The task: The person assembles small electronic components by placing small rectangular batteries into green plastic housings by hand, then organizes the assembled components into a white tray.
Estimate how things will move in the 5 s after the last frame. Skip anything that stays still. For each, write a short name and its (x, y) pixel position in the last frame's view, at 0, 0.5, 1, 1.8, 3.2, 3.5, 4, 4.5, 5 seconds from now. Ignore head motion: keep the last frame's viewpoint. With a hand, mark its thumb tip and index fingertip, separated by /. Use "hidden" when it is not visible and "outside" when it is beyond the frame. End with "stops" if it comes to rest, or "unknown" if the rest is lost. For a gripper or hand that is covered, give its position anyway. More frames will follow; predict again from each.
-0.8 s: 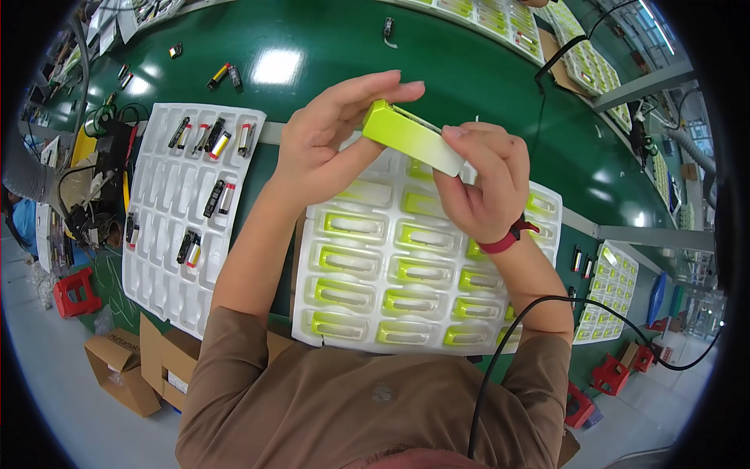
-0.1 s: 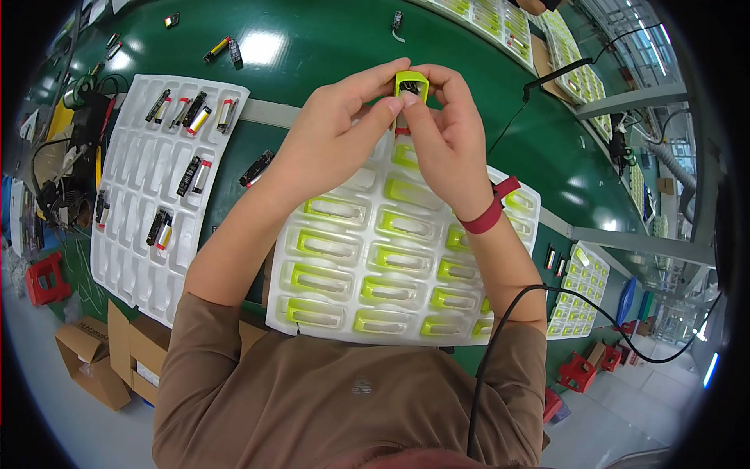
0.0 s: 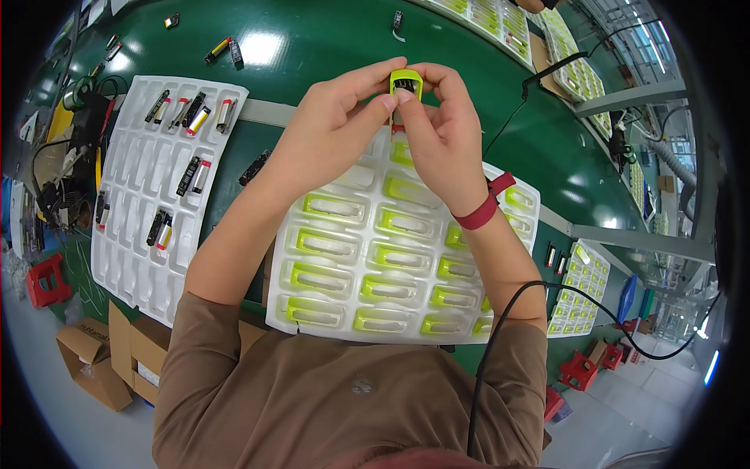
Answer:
green-white plastic housing with battery: (404, 96) (405, 98) (399, 96) (376, 83) (350, 139) stops
green-white plastic housing: (352, 176) (352, 176) (352, 176) (352, 176) (312, 95) (365, 83) (371, 69) (380, 94) (383, 102)
battery module with black and red ends: (237, 54) (237, 54) (237, 54) (237, 54) (357, 50) (433, 52) (435, 62) (381, 94) (387, 98)
left hand: (396, 101)/(401, 66) (391, 93)/(398, 63) (385, 97)/(393, 63) (382, 82)/(396, 65) (288, 87)/(314, 90) (335, 71)/(355, 69) (354, 71)/(374, 70) (353, 83)/(390, 77) (359, 74)/(395, 82)
right hand: (404, 94)/(405, 71) (401, 93)/(401, 73) (399, 90)/(398, 73) (391, 81)/(396, 65) (364, 45)/(357, 41) (445, 65)/(439, 45) (449, 86)/(457, 66) (420, 114)/(410, 100) (424, 128)/(406, 106)

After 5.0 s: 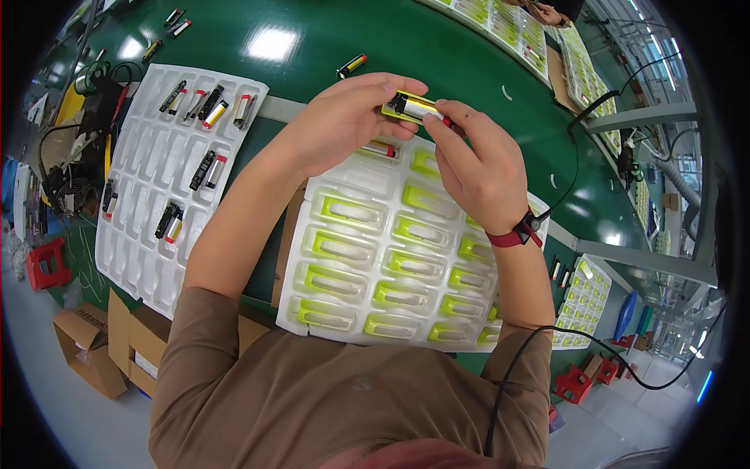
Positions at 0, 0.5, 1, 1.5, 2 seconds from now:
green-white plastic housing: (410, 111) (413, 109) (410, 109) (418, 101) (411, 89)
battery module with black and red ends: (420, 110) (418, 106) (413, 102) (422, 102) (421, 93)
left hand: (388, 82)/(422, 92) (390, 79)/(425, 89) (391, 83)/(427, 89) (408, 102)/(423, 84) (392, 89)/(400, 66)
right hand: (448, 140)/(433, 118) (448, 138)/(440, 121) (446, 136)/(434, 120) (441, 108)/(444, 89) (434, 102)/(435, 83)

